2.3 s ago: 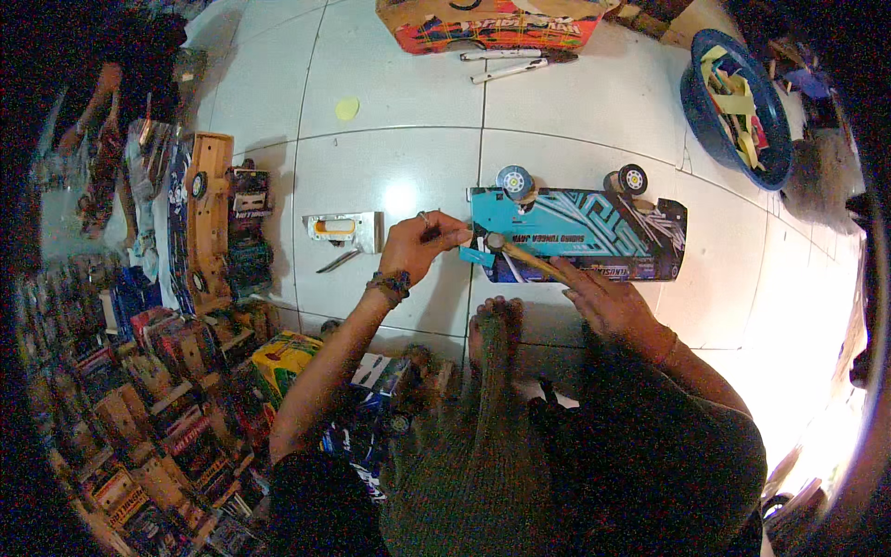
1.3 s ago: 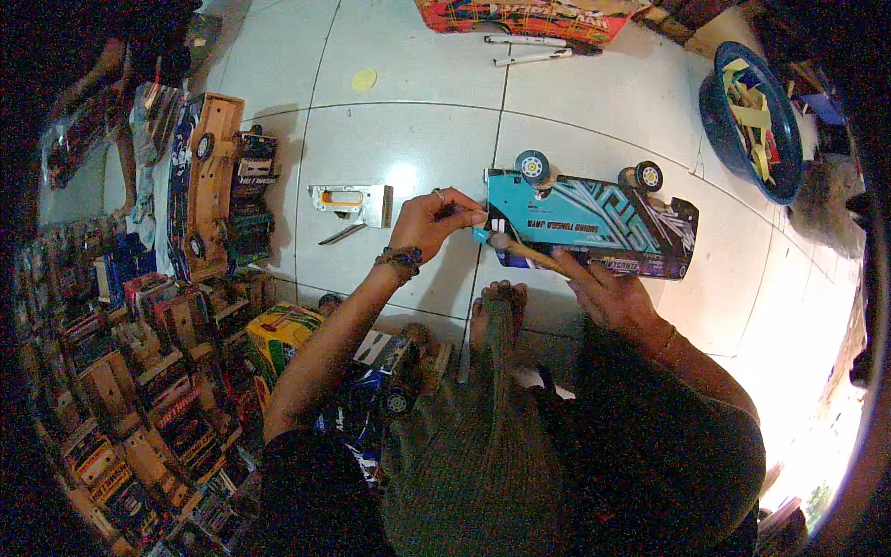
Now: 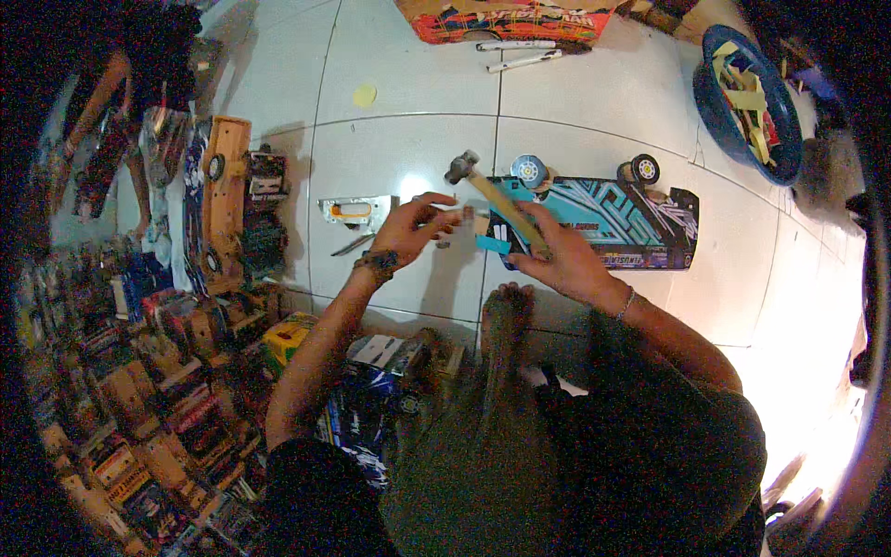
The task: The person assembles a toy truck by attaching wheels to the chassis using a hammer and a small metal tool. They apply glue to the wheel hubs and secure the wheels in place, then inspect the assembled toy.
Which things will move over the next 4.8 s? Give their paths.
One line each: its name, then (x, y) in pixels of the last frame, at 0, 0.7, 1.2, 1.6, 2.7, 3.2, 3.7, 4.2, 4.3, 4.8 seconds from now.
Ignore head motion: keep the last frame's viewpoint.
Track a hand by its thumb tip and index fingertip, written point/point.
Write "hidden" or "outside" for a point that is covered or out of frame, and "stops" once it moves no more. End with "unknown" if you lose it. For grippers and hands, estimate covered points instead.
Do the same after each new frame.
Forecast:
turquoise toy bus: (596, 223) (598, 218) (598, 219) (598, 219) (593, 217) (592, 216) (592, 218) (592, 224) (592, 224) (600, 180)
wooden-handled hammer: (504, 207) (493, 209) (491, 208) (493, 209) (488, 209) (487, 209) (521, 185) (717, 240) (693, 250) (720, 221)
metal staple gun: (354, 216) (368, 220) (439, 258) (445, 254) (442, 254) (443, 253) (391, 244) (362, 239) stops
left hand: (447, 216)/(447, 204) (357, 241)/(358, 209) (418, 274)/(417, 250) (429, 267)/(422, 244) (420, 267)/(418, 239) (419, 266)/(418, 238) (378, 264)/(377, 237) (463, 285)/(472, 201) (505, 296)/(547, 220) (545, 240)/(564, 156)
right hand: (515, 257)/(522, 214) (496, 238)/(496, 231) (486, 234)/(489, 230) (485, 234)/(487, 228) (488, 237)/(481, 219) (489, 239)/(480, 220) (523, 220)/(518, 192) (698, 250)/(703, 241) (679, 262)/(683, 253) (695, 239)/(712, 222)

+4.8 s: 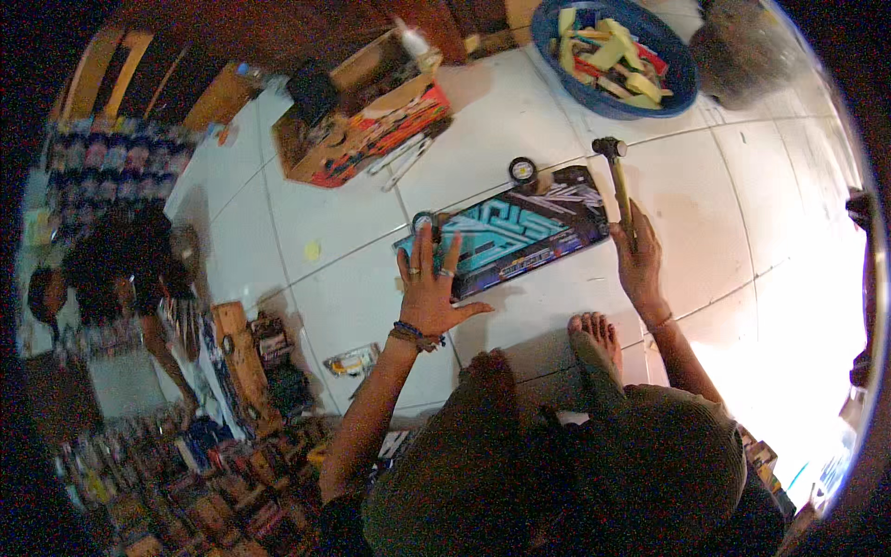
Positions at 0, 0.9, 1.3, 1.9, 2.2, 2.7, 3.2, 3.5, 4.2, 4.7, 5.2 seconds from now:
turquoise toy bus: (504, 233) (502, 233) (502, 234) (509, 221) (505, 242) (475, 194) stops
wooden-handled hammer: (622, 198) (442, 292) (455, 281) (658, 232) (621, 241) (572, 218) (581, 224) stops
left hand: (482, 308)/(454, 237) (405, 288)/(404, 269) (408, 287)/(403, 270) (501, 282)/(515, 198) (480, 259)/(474, 202) (448, 200)/(451, 186) (488, 325)/(474, 299) (481, 321)/(472, 309) (485, 319)/(477, 314) (488, 321)/(480, 319) (491, 319)/(484, 313)
right hand: (611, 230)/(621, 202) (492, 302)/(445, 288) (504, 289)/(458, 273) (645, 246)/(650, 243) (623, 263)/(630, 252) (583, 247)/(580, 227) (559, 295)/(554, 277) (557, 296)/(554, 282) stops

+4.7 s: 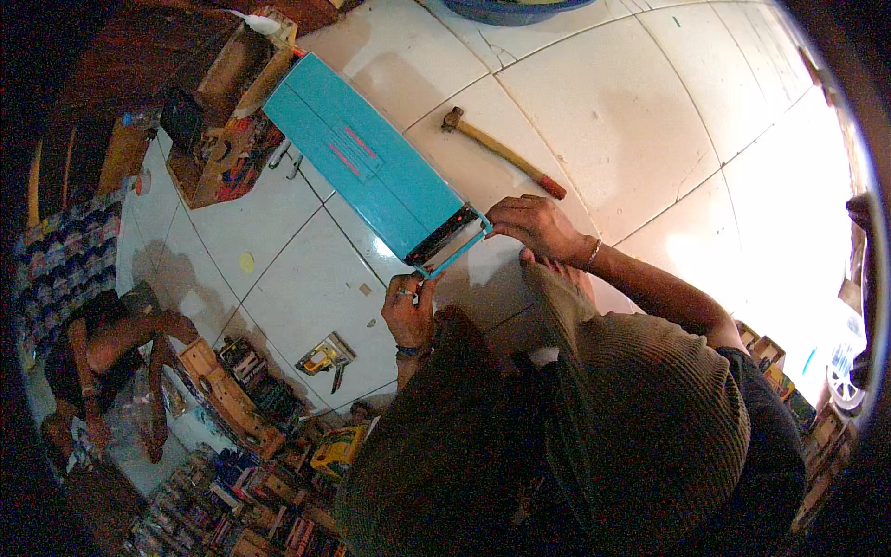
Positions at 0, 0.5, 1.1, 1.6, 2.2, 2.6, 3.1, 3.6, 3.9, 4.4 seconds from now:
white glue bottle: (260, 24) (260, 24) (260, 24) (270, 23) (550, 127) (585, 202) (563, 190) (548, 182) (548, 183) (543, 178)
left hand: (434, 279)/(425, 279) (436, 277)/(427, 272) (429, 280)/(420, 277) (440, 277)/(432, 273) (454, 301)/(456, 299) (455, 297)/(456, 297) (444, 294)/(450, 298) stops
right hand: (500, 237)/(490, 228) (497, 240)/(489, 226) (495, 188)/(484, 179) (273, 40)/(279, 11) (538, 144)/(532, 120) (573, 213)/(575, 194) (544, 202)/(550, 183) (531, 195)/(537, 177) (527, 203)/(538, 186) (525, 195)/(531, 178)

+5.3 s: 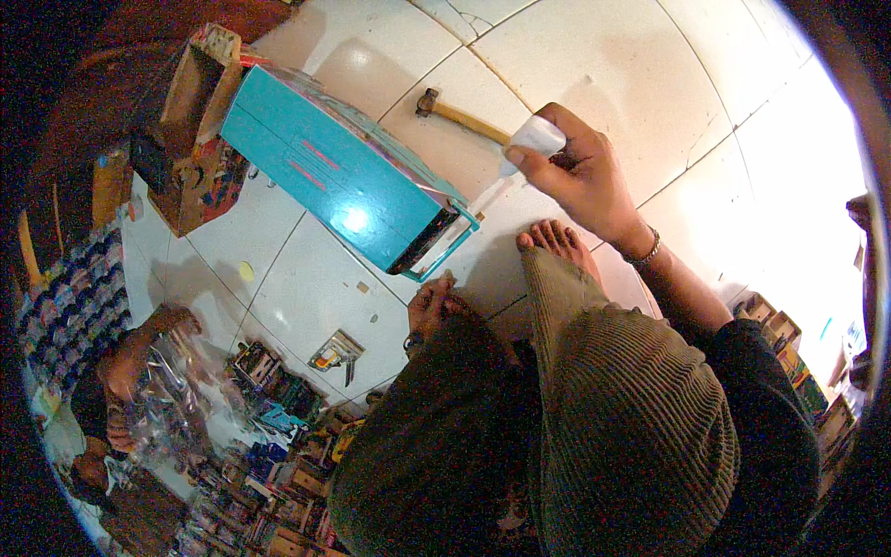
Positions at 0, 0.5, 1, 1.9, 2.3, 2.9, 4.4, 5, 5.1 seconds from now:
white glue bottle: (535, 141) (521, 135) (488, 133) (537, 88) (243, 220) hidden hidden outside outside
left hand: (445, 278)/(449, 283) (444, 279)/(451, 287) (445, 276)/(451, 285) (453, 307)/(457, 307) (236, 290)/(208, 222) unknown
right hand: (511, 161)/(522, 144) (500, 150)/(517, 137) (466, 153)/(483, 132) (513, 98)/(513, 100) (258, 251)/(244, 216) (302, 338)/(306, 324) (749, 401)/(723, 374) (429, 478)/(355, 412) (399, 447)/(361, 354)

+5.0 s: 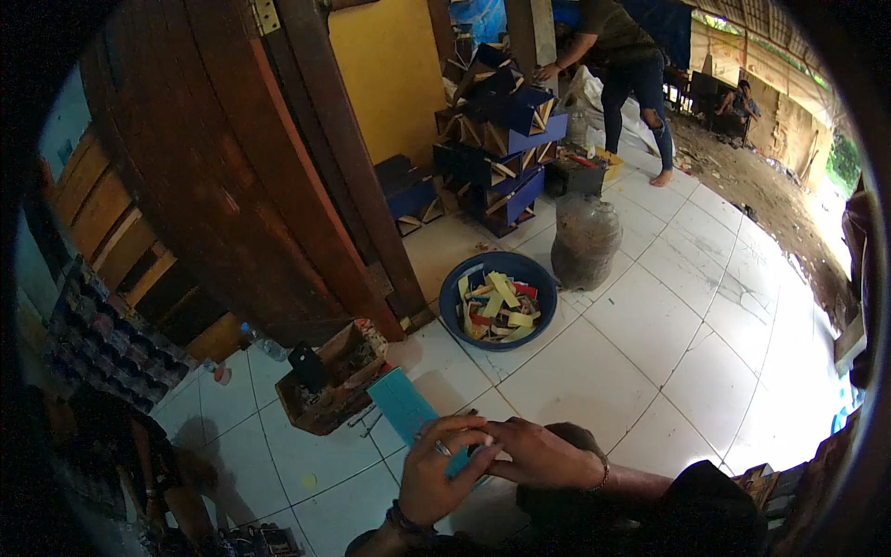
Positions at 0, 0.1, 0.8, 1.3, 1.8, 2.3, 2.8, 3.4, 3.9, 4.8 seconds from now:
white glue bottle: (484, 443) (463, 434) (508, 343) (599, 248) (614, 184) (568, 159) stops
white glue bottle: hidden hidden hidden hidden (592, 150) (592, 150) (592, 150) (596, 148) (612, 137) (635, 53)
left hand: (492, 451)/(484, 442) (467, 442)/(458, 426) (513, 504)/(515, 458) (533, 456)/(530, 449) (617, 344)/(579, 322) (615, 382)/(584, 382) (617, 371)/(585, 372) (621, 371)/(590, 371) (620, 362)/(587, 352) (599, 378)/(589, 366)
right hand: (483, 469)/(476, 433) (476, 461)/(473, 434) (516, 332)/(521, 329) (601, 262)/(602, 263) (608, 191)/(613, 189) (564, 168)/(566, 162) (601, 154)/(597, 151) (600, 145)/(595, 141) (615, 126)/(614, 127) (636, 27)/(641, 28)

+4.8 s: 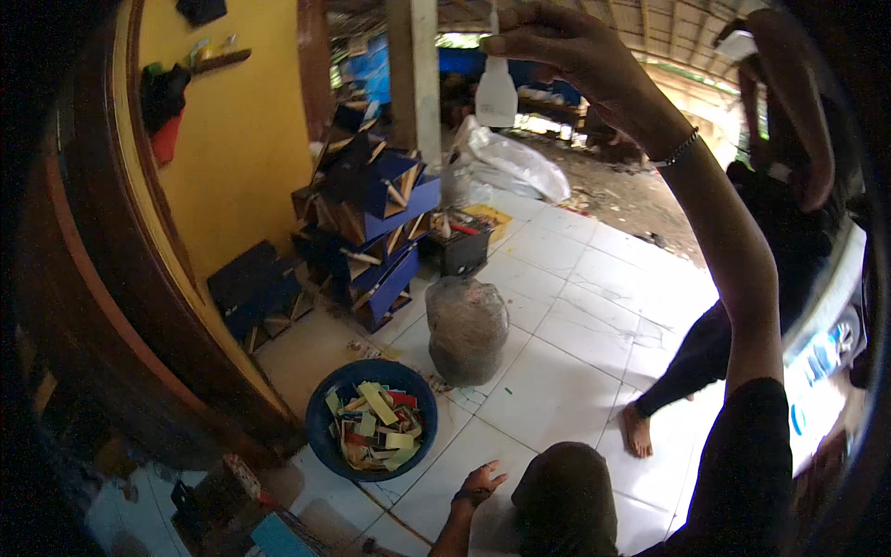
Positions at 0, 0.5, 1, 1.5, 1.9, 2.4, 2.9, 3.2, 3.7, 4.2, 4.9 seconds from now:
white glue bottle: (496, 92) (248, 527) outside outside outside outside outside outside outside outside outside
left hand: (507, 474)/(494, 460) (388, 529)/(385, 471) outside outside outside outside outside outside outside outside outside
right hand: (503, 48)/(513, 49) (232, 430)/(245, 362) outside unknown

